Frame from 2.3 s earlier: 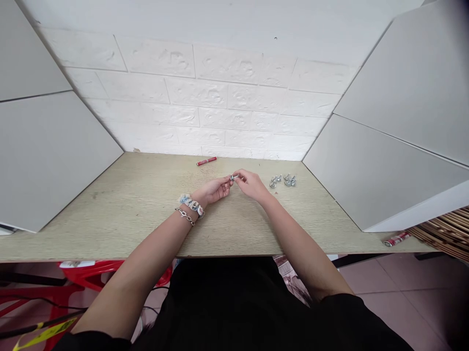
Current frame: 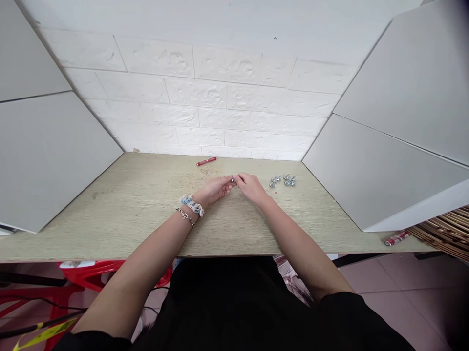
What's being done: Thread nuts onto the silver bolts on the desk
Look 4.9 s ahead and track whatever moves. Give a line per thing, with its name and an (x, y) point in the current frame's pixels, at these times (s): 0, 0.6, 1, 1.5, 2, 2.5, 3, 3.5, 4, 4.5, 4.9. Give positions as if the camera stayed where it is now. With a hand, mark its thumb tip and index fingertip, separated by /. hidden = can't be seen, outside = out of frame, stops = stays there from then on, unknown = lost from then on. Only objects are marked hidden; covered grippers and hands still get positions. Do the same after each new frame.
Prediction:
silver bolt with nuts: (272, 184) (272, 184) (272, 184) (272, 184) (272, 184) (272, 184) (269, 185) (266, 186) (263, 186) (233, 187) (232, 187)
left hand: (233, 177)/(235, 180) (232, 178)/(233, 180) (233, 177)/(232, 182) (232, 179)/(232, 182) (232, 179)/(230, 183) (233, 178)/(231, 185) (225, 176)/(229, 176) (231, 181)/(232, 183) (233, 191)/(235, 188) (228, 194)/(230, 187) (227, 191)/(228, 190)
right hand: (234, 176)/(239, 186) (232, 182)/(229, 180) (232, 182)/(230, 184) (232, 185)/(231, 182) (232, 182)/(230, 184) (232, 182)/(230, 185) (261, 169)/(260, 174) (275, 186)/(273, 180) (267, 185)/(262, 185) (238, 187)/(232, 186) (235, 186)/(231, 187)

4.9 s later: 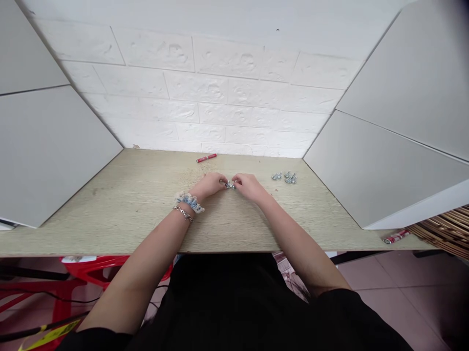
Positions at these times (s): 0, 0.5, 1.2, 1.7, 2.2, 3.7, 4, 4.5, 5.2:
silver bolt with nuts: (275, 177) (275, 177) (275, 177) (256, 181) (237, 185) stops
silver bolt with nuts: (279, 175) (279, 175) (279, 175) (279, 175) (279, 175) hidden (277, 177) (244, 184) (242, 185)
left hand: (227, 188)/(228, 187) (227, 186)/(228, 185) (221, 183)/(228, 180) (221, 181)/(228, 179) stops
right hand: (235, 184)/(231, 184) (234, 183)/(235, 187) (245, 169)/(244, 177) (275, 177)/(272, 177) (242, 185)/(237, 187) (282, 176)/(279, 170) (282, 177)/(278, 176) (249, 180)/(246, 183) (245, 181)/(241, 184)

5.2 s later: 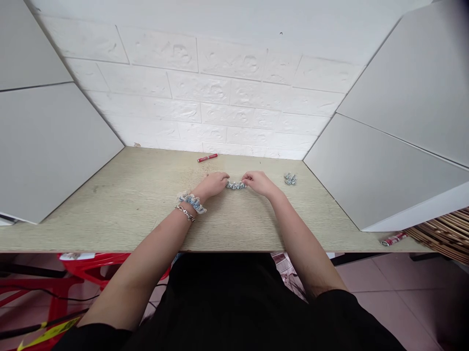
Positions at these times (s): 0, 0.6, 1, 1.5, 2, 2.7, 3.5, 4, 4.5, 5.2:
silver bolt with nuts: (288, 181) (288, 181) (288, 180) (284, 180) (249, 184) (249, 184) (252, 185) stops
silver bolt with nuts: hidden hidden hidden hidden (288, 176) (288, 176) (288, 176) (284, 177) (280, 178) (257, 183)
left hand: (225, 179)/(230, 179) (230, 173)/(230, 160) (230, 177)/(232, 165) (230, 178)/(232, 178) (229, 178)/(232, 180) stops
right hand: (245, 182)/(242, 184) (292, 178)/(291, 177) (288, 182)/(287, 180) (287, 179)/(283, 179) (253, 183)/(248, 184) (255, 183)/(247, 178) (258, 183)/(249, 179) (277, 170)/(273, 168) (286, 178)/(279, 172) (262, 184)/(254, 180)

